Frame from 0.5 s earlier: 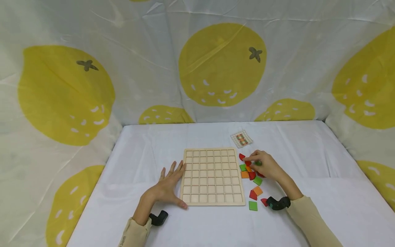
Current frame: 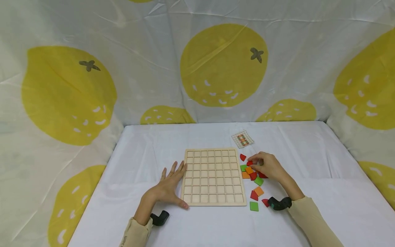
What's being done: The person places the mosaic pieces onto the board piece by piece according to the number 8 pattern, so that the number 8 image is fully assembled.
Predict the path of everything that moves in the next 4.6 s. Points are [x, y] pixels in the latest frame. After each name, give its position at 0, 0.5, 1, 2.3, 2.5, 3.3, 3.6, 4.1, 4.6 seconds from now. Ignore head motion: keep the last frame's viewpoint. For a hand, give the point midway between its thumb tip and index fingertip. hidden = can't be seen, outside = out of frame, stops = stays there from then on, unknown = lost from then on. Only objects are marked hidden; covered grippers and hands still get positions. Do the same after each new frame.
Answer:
red quarter-circle tile: [249, 163] [251, 161] [251, 161] [227, 160] [223, 159] [218, 159] stops
right hand: [244, 165] [247, 164] [248, 163] [222, 162] [218, 161] [213, 161] [212, 160] [215, 160] [239, 163]

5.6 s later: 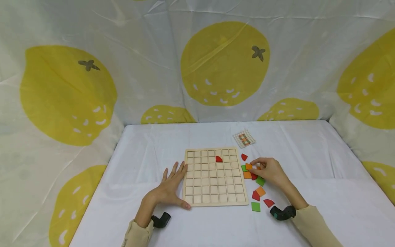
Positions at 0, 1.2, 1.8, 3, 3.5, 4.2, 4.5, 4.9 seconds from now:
orange square tile: [249, 167] [244, 163] [219, 160] [212, 159] stops
right hand: [245, 169] [241, 166] [215, 161] [207, 159] [207, 159] [217, 158] [233, 158] [243, 159]

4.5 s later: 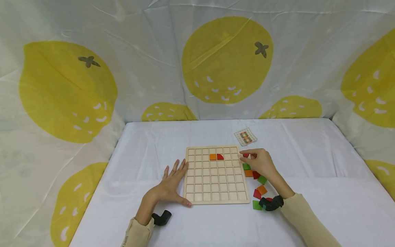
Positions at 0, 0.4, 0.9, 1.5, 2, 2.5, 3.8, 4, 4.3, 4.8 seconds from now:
red quarter-circle tile: [246, 155] [246, 155] [246, 155] [246, 156] [246, 156] [247, 161] [246, 157] [238, 154] [215, 157] [208, 158]
right hand: [234, 157] [245, 157] [242, 157] [242, 156] [242, 157] [240, 155] [242, 159] [233, 156] [210, 157] [203, 159]

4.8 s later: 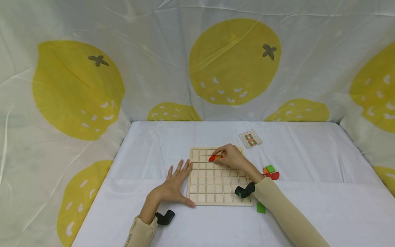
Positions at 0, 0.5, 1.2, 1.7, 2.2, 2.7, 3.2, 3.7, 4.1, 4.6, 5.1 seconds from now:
green square tile: [251, 168] [251, 168] [251, 168] [251, 168] [251, 168] [250, 167] [251, 164] [241, 163] [228, 165] stops
right hand: [207, 159] [205, 159] [205, 159] [219, 156] [249, 165] [247, 167] [248, 166] [236, 164] [224, 166] stops

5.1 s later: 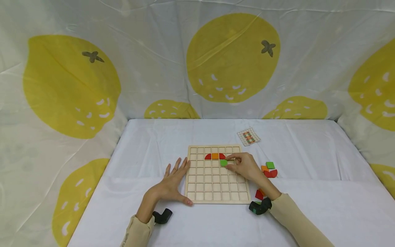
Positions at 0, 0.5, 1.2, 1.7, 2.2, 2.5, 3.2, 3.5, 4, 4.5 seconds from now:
red quarter-circle tile: [258, 175] [258, 175] [258, 175] [258, 175] [259, 174] [258, 174] [238, 172] [228, 171] [225, 171] [224, 170]
right hand: [219, 163] [218, 163] [247, 162] [256, 173] [251, 177] [250, 177] [231, 175] [220, 173] [218, 172] [217, 170]

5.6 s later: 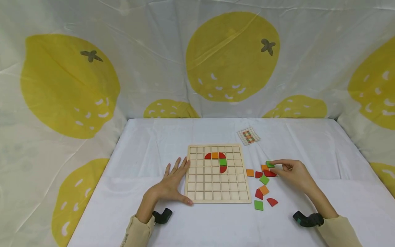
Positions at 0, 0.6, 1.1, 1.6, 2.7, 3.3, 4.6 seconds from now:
orange square tile: [264, 167] [264, 167] [263, 167] [262, 165] [230, 168] [218, 170] [216, 169]
right hand: [264, 167] [262, 168] [259, 169] [259, 167] [227, 169] [213, 171] [229, 165]

